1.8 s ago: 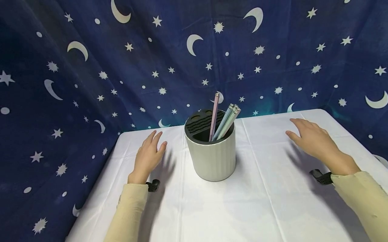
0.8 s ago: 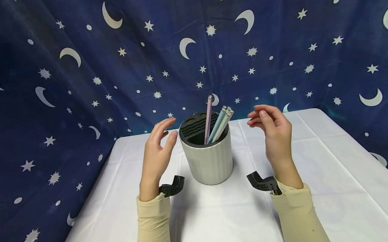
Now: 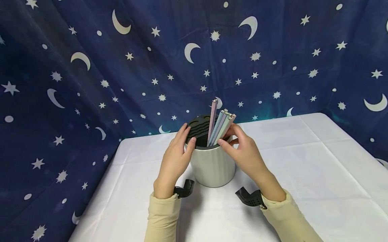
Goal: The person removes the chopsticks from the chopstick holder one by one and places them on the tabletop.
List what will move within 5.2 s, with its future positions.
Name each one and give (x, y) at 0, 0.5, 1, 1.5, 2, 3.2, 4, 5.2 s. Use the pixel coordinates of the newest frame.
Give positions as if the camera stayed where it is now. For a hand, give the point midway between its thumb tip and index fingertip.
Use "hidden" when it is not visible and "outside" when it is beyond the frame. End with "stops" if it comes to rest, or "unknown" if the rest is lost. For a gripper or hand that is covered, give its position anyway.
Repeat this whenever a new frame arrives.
pink chopstick: hidden (221, 137) (233, 128) (264, 119) (279, 121) (248, 165) (246, 168) hidden
right hand: (222, 134) (219, 139) (232, 127) (270, 112) (290, 109) (246, 151) (242, 153) (235, 127)

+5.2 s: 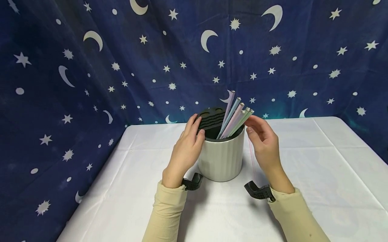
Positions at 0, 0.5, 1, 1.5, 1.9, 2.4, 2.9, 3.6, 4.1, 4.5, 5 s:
green chopstick: hidden hidden (236, 127) (263, 121) (287, 116) (296, 119) (287, 126) (263, 154) (259, 161) (260, 163) (261, 164)
right hand: (250, 122) (233, 131) (234, 131) (259, 118) (299, 110) (317, 111) (300, 120) (265, 141) (261, 149) (262, 147) (266, 124)

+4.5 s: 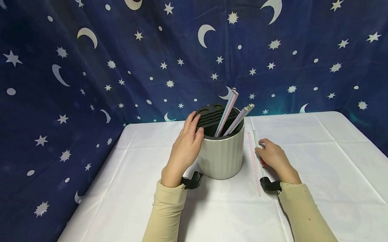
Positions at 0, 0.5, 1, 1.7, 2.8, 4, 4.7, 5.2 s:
blue chopstick: hidden hidden hidden (234, 132) hidden (280, 142) (273, 154) (271, 154)
right hand: (261, 144) (266, 121) (251, 119) (232, 130) (291, 109) (279, 129) (270, 143) (269, 145)

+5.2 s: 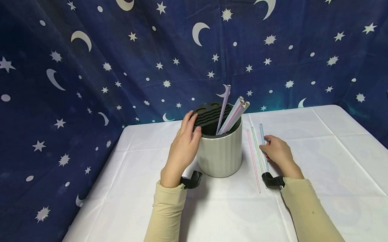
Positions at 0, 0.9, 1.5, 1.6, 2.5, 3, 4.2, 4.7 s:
green chopstick: hidden hidden hidden hidden (234, 125) (261, 114) (287, 125) (274, 147)
right hand: (267, 142) (262, 126) (246, 116) (245, 116) (233, 125) (263, 108) (296, 109) (276, 134)

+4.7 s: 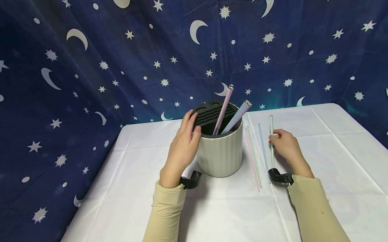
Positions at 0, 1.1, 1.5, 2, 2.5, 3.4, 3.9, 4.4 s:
green chopstick: (272, 146) (277, 156) stops
purple chopstick: (232, 124) (232, 124) (232, 124) (231, 124) (240, 119) (303, 105) (289, 120) (276, 147)
right hand: (275, 133) (271, 123) (253, 115) (230, 123) (238, 121) (317, 96) (297, 107) (279, 132)

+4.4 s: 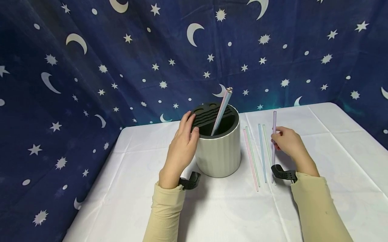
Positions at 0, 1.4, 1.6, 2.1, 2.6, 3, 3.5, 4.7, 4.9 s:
purple chopstick: hidden hidden hidden (222, 122) (230, 123) (250, 114) (278, 105) (260, 149) (259, 155)
right hand: (276, 131) (246, 116) (239, 117) (227, 119) (226, 125) (243, 117) (277, 99) (262, 133) (260, 138)

